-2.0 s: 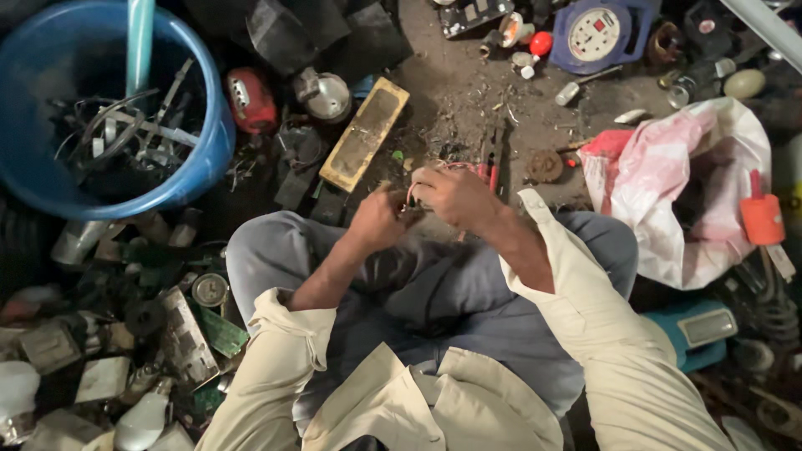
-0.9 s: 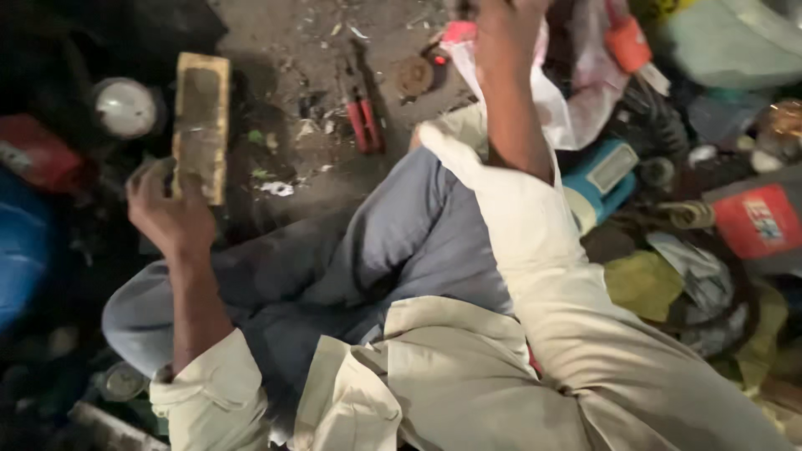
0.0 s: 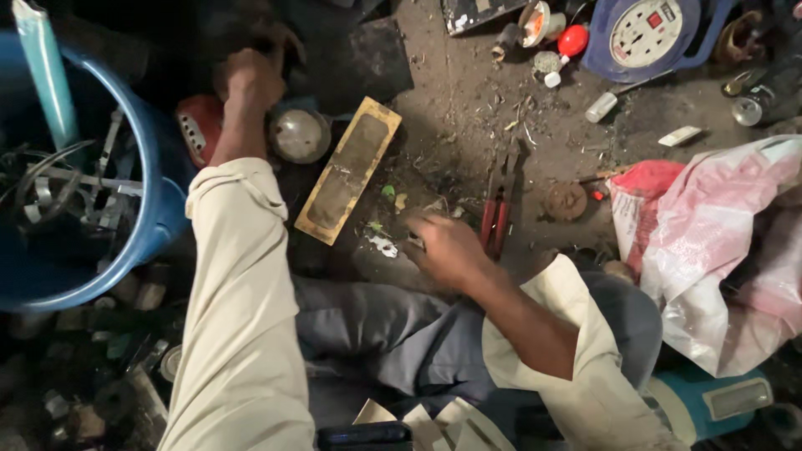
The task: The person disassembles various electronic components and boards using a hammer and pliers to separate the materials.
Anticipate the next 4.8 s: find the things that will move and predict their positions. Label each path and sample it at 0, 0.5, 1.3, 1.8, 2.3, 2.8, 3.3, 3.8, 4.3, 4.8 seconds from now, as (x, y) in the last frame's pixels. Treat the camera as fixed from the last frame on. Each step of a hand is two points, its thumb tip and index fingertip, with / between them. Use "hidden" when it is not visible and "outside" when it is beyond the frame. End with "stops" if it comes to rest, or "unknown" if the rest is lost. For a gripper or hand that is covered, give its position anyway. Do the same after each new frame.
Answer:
yellowed rectangular plastic casing: (348, 170) (348, 170) (340, 141) (418, 152) (393, 115) (400, 110) (403, 101) (394, 100) (386, 95) (415, 130)
claw hammer: (273, 56) (247, 111) (508, 182) (482, 195) (462, 172) (635, 218) (582, 138) (435, 175) (451, 178) (447, 200)
dark rectangular back housing with wires: hidden hidden hidden hidden hidden hidden hidden (419, 114) (433, 142) (439, 189)
left hand: (284, 69)/(276, 64) outside/(173, 15) (330, 187)/(306, 158) (385, 182)/(373, 167) (387, 167)/(358, 153) (389, 165)/(361, 148) (387, 161)/(365, 147) (398, 150)/(367, 137) (403, 154)/(372, 135) (389, 170)/(404, 167)
right hand: (404, 247)/(404, 222) (404, 240)/(407, 202) (460, 177)/(460, 195) (450, 195)/(448, 206) (466, 188)/(456, 200) (518, 221)/(500, 197) (470, 165)/(464, 189) (488, 170)/(474, 198) (453, 173)/(477, 157) (450, 142)/(428, 151)

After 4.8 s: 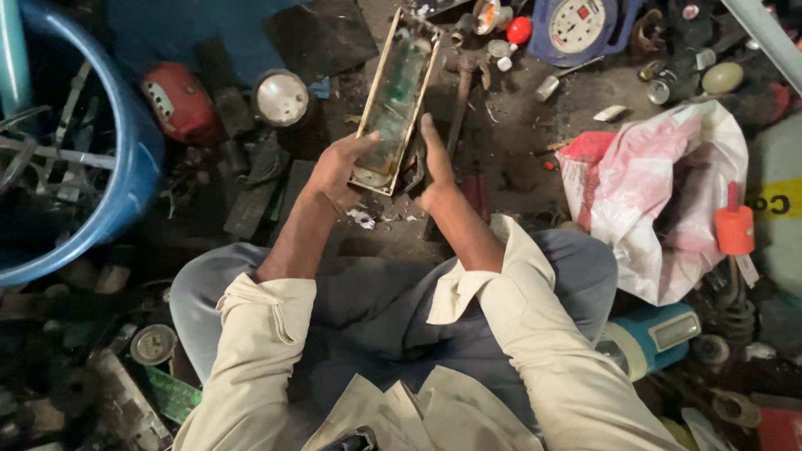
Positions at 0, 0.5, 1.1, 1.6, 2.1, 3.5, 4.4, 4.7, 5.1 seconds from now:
yellowed rectangular plastic casing: (396, 103) (383, 98) (403, 80) (348, 70) (426, 78) (372, 88) (384, 83) (389, 76) (391, 78)
claw hammer: (457, 125) (457, 125) (457, 125) (457, 125) (457, 125) (459, 143) (435, 87) (444, 40) (454, 24)
dark rectangular back housing with wires: (416, 163) (436, 121) (442, 165) (391, 173) (402, 188) stops
long green circuit board: (400, 94) hidden hidden (347, 61) (438, 82) (374, 79) (386, 83) (390, 74) (391, 76)
left hand: (376, 136)/(387, 136) (356, 148)/(349, 107) (391, 147)/(387, 122) (309, 102)/(345, 96) (391, 140)/(417, 148) (357, 126)/(371, 120) (358, 104)/(351, 107) (365, 101)/(355, 105) (363, 99)/(358, 105)
right hand: (426, 116)/(405, 126) (427, 124)/(422, 118) (447, 140)/(443, 157) (405, 185)/(406, 184) (410, 162)/(436, 135) (443, 184)/(460, 170) (458, 136)/(465, 103) (473, 113)/(497, 77) (479, 110)/(500, 71)

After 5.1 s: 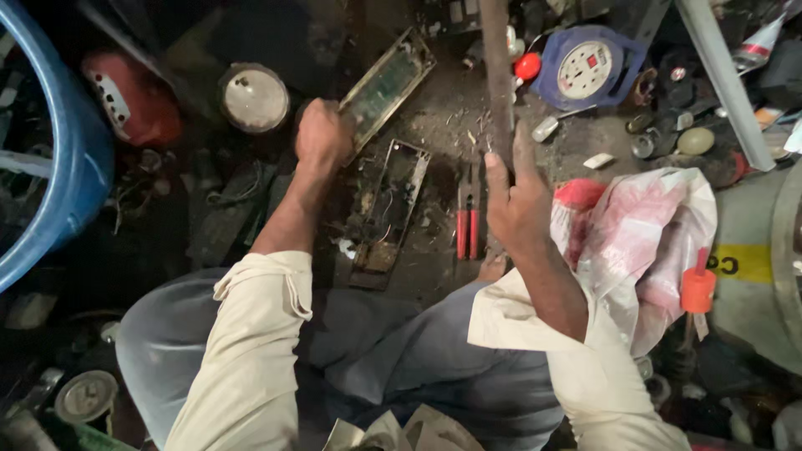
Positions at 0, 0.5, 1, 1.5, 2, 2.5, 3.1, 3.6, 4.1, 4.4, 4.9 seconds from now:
yellowed rectangular plastic casing: (382, 94) (385, 91) (377, 94) (375, 95) (373, 97) (372, 93) (378, 87) (374, 83) (382, 77) (374, 82) (455, 89)
claw hammer: (500, 94) (504, 89) (455, 129) (448, 129) (447, 128) (446, 129) (460, 114) (441, 141) (441, 153) (478, 111) (459, 132)
long green circuit board: (383, 91) (388, 88) (380, 92) (378, 93) (377, 94) (374, 91) (377, 89) (370, 93) (373, 91) (370, 85) (446, 89)
left hand: (350, 113)/(341, 117) (350, 118)/(343, 120) (341, 123)/(335, 123) (337, 127)/(335, 123) (340, 121)/(333, 120) (353, 132)/(332, 109) (359, 129)/(352, 121) (357, 130)/(350, 114) (363, 131)/(350, 110) (363, 128)/(344, 105) (415, 153)/(396, 134)
right hand: (487, 160)/(514, 121) (489, 161)/(526, 125) (464, 161)/(489, 129) (448, 173)/(464, 147) (455, 165)/(475, 139) (448, 177)/(457, 150) (469, 187)/(480, 152) (458, 194)/(475, 155) (451, 201)/(460, 170) (473, 165)/(477, 148) (458, 152)/(480, 131)

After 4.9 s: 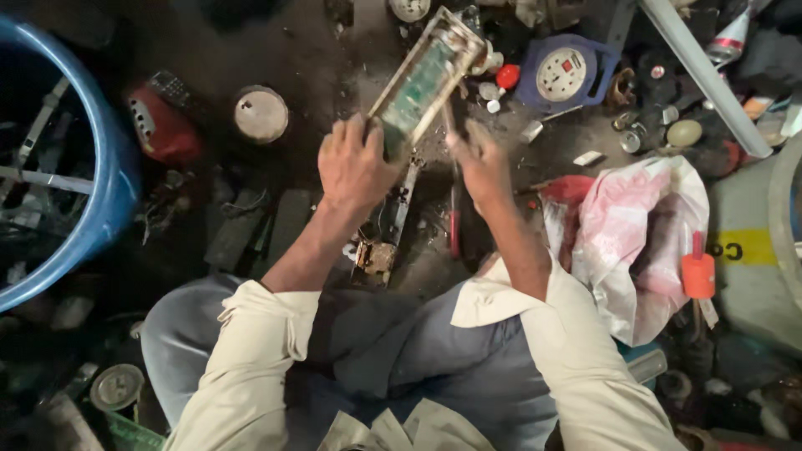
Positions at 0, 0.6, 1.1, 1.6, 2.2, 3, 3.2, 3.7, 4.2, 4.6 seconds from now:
yellowed rectangular plastic casing: (424, 81) (404, 190) (390, 174) (441, 152) (410, 164) (410, 164) (410, 164) (444, 153) (454, 154) (396, 163)
claw hammer: (452, 135) (454, 156) stops
long green circuit board: (420, 85) (395, 166) (379, 168) (381, 179) (379, 172) (229, 210) hidden hidden hidden hidden
left hand: (398, 144)/(379, 128) (416, 195)/(386, 145) (399, 182)/(386, 143) (385, 182)/(377, 142) (368, 193)/(374, 123) (313, 189)/(310, 182) (312, 188)/(309, 181) (364, 208)/(354, 198) (360, 182)/(357, 175) (399, 193)/(390, 177)
right hand: (445, 147)/(465, 128) (427, 163)/(390, 163) (396, 164)/(388, 160) (452, 127)/(451, 158) (386, 197)/(402, 137) (295, 237)/(289, 225) (335, 220)/(342, 204) (446, 204)/(458, 183) (486, 225)/(461, 190) (406, 237)/(406, 210)

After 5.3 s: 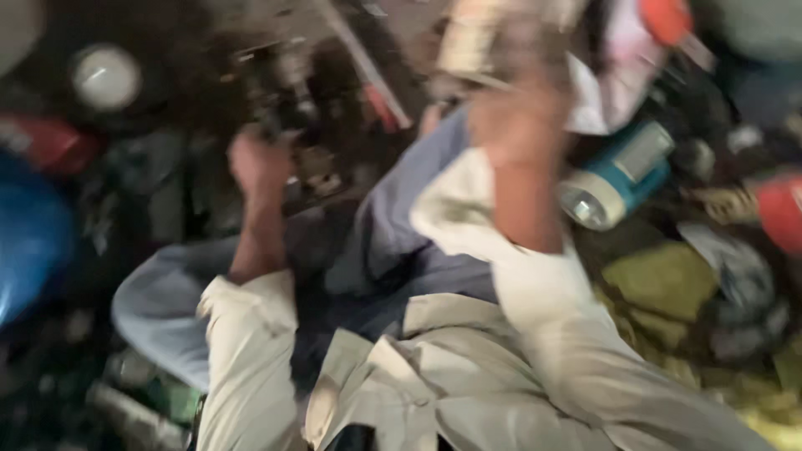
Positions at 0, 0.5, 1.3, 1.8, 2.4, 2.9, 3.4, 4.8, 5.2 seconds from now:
claw hammer: (361, 60) (361, 60) (361, 60) (361, 60) (361, 60) (361, 60) (337, 33) (242, 39) (242, 39)
dark rectangular back housing with wires: (291, 119) (291, 119) (307, 76) (299, 55) outside (251, 101) (117, 120) (202, 69) (220, 101)
left hand: (284, 134)/(267, 130) (264, 121)/(261, 119) (277, 126)/(262, 113) (307, 125)/(296, 103) (324, 156)/(320, 153) (216, 97)/(250, 92) (112, 100)/(105, 82) (190, 61)/(232, 90) (176, 90)/(174, 46)
right hand: (508, 74)/(523, 26) (649, 122)/(613, 62) (320, 101)/(310, 86) (295, 85)/(301, 95) outside (280, 77)/(303, 81) (385, 103)/(384, 91) (250, 163)/(236, 128) (250, 155)/(238, 151)

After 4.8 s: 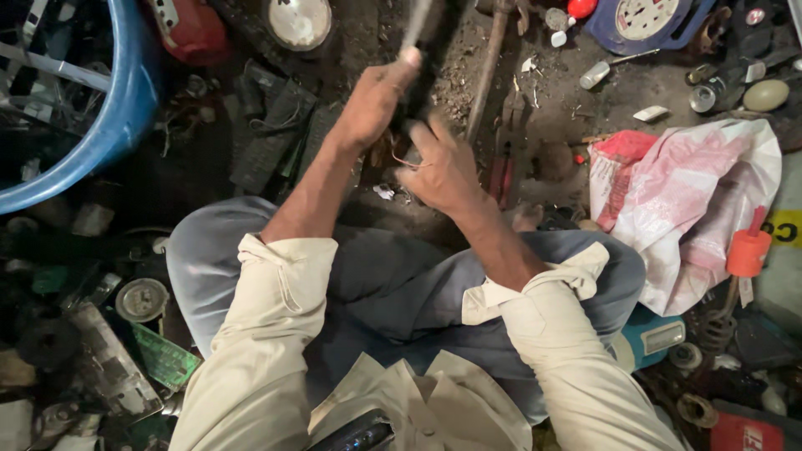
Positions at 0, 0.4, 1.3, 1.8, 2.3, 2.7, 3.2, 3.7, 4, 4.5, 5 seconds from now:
claw hammer: (487, 75) (487, 75) (477, 118) (414, 141) (390, 155) (404, 152) (391, 166) (392, 163) (463, 139) (455, 114) (455, 114)
dark rectangular back housing with wires: (411, 69) (426, 113) (309, 33) (306, 32) (311, 41) (315, 45) (311, 36) (305, 39) (303, 36) (344, 52) (339, 51)
left hand: (412, 59)/(414, 96) (425, 97)/(430, 51) (262, 18)/outside (261, 3)/(285, 12) (275, 20)/(303, 2) (290, 32)/outside (268, 27)/outside (264, 28)/outside (217, 17)/outside outside (294, 9)/outside
right hand: (399, 170)/(410, 136) (398, 161)/(392, 153) (474, 147)/(475, 142) (429, 199)/(448, 152) (425, 192)/(440, 147) (430, 193)/(450, 150) (433, 197)/(444, 160) (426, 193)/(434, 158) (471, 156)/(469, 139) (409, 145)/(420, 154) (395, 171)/(396, 175)

